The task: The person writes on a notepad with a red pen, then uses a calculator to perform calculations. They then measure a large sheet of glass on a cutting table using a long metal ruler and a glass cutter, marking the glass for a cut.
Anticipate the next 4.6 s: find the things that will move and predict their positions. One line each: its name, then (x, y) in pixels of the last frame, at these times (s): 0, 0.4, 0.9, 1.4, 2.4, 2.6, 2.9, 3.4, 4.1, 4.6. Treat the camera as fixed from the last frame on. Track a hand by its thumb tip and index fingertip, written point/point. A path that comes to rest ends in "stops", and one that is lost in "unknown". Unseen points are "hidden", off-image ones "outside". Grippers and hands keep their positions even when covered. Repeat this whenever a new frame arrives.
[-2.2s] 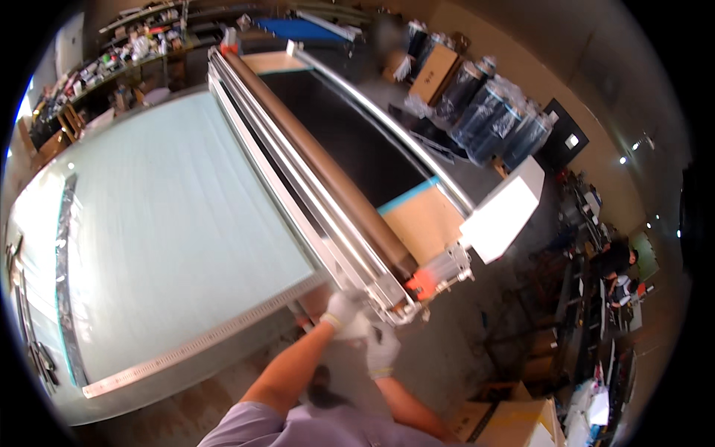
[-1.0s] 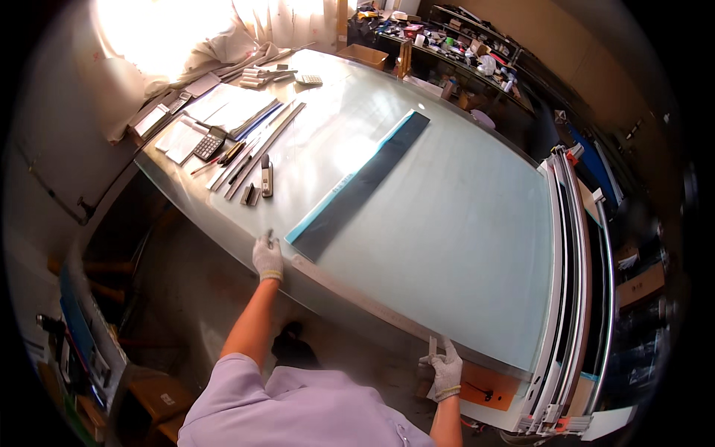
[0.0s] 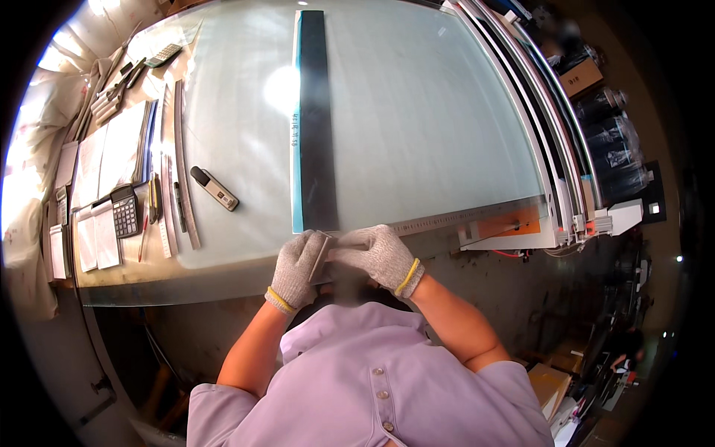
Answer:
small dark metal block: (321, 259) (324, 260) (290, 226) (262, 206) stops
small cutter blade: (338, 247) (341, 248) (361, 241) (377, 235) (354, 241) (364, 272) (388, 315) (492, 273) hidden hidden
left hand: (335, 286)/(331, 242) (328, 276)/(329, 244) (301, 231)/(289, 229) (265, 202)/(255, 203) (344, 303)/(336, 297) (373, 372)/(370, 375) (381, 414)/(378, 415) (488, 282)/(483, 281) (470, 216)/(465, 228) (468, 214)/(461, 225)
right hand: (335, 254)/(333, 252) (337, 256)/(332, 250) (348, 239)/(339, 239) (386, 242)/(381, 230) (356, 236)/(352, 240) (358, 267)/(352, 268) (380, 312)/(373, 309) (497, 269)/(495, 269) (583, 225)/(585, 225) (577, 223)/(580, 226)

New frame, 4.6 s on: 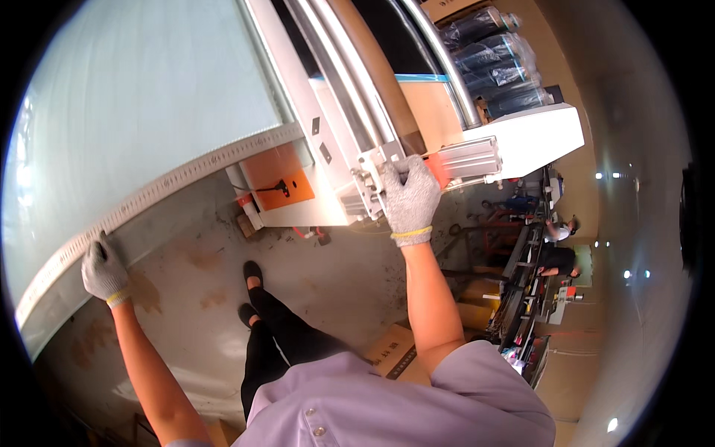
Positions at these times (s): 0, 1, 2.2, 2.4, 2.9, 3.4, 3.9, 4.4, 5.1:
left hand: (102, 233)/(103, 251) (87, 224)/(76, 212) (337, 129)/(332, 143) (334, 141)/(329, 150) outside (208, 445)/(214, 445) outside unknown
right hand: (384, 167)/(395, 172) (397, 151)/(406, 148) (368, 158)/(374, 154) (375, 152)/(379, 149) (297, 217)/(307, 219) (87, 380)/(92, 379) unknown

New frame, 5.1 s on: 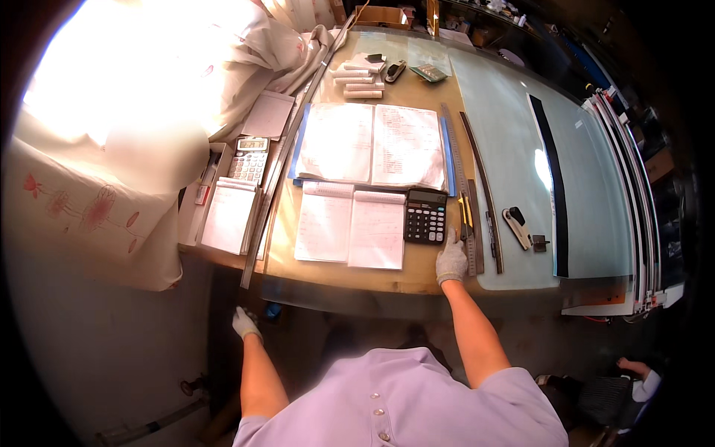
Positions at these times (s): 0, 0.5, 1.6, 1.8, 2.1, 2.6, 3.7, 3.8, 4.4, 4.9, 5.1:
red pen: (449, 268) (453, 280) (457, 294) stops
left hand: (236, 308)/(244, 309) (212, 270)/(228, 275) (203, 269)/(222, 274) (201, 270)/(221, 275) stops
right hand: (443, 252)/(452, 227) (452, 283)/(461, 274) (457, 288)/(463, 290) stops

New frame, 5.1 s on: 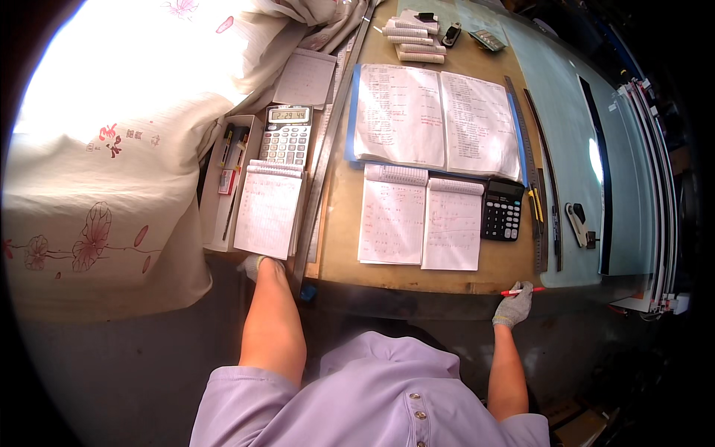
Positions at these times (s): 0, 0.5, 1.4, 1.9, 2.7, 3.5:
red pen: (522, 291) (521, 291) (517, 292) (508, 243) hidden hidden
left hand: (234, 264)/(252, 267) (234, 261)/(250, 266) (235, 247)/(248, 254) (231, 267)/(234, 275) (575, 305)/(569, 298) (634, 292)/(637, 285)
right hand: (519, 283)/(522, 285) (517, 284)/(521, 285) (511, 284)/(516, 286) (517, 257)/(528, 246) (581, 352)/(580, 358) (630, 342)/(627, 345)

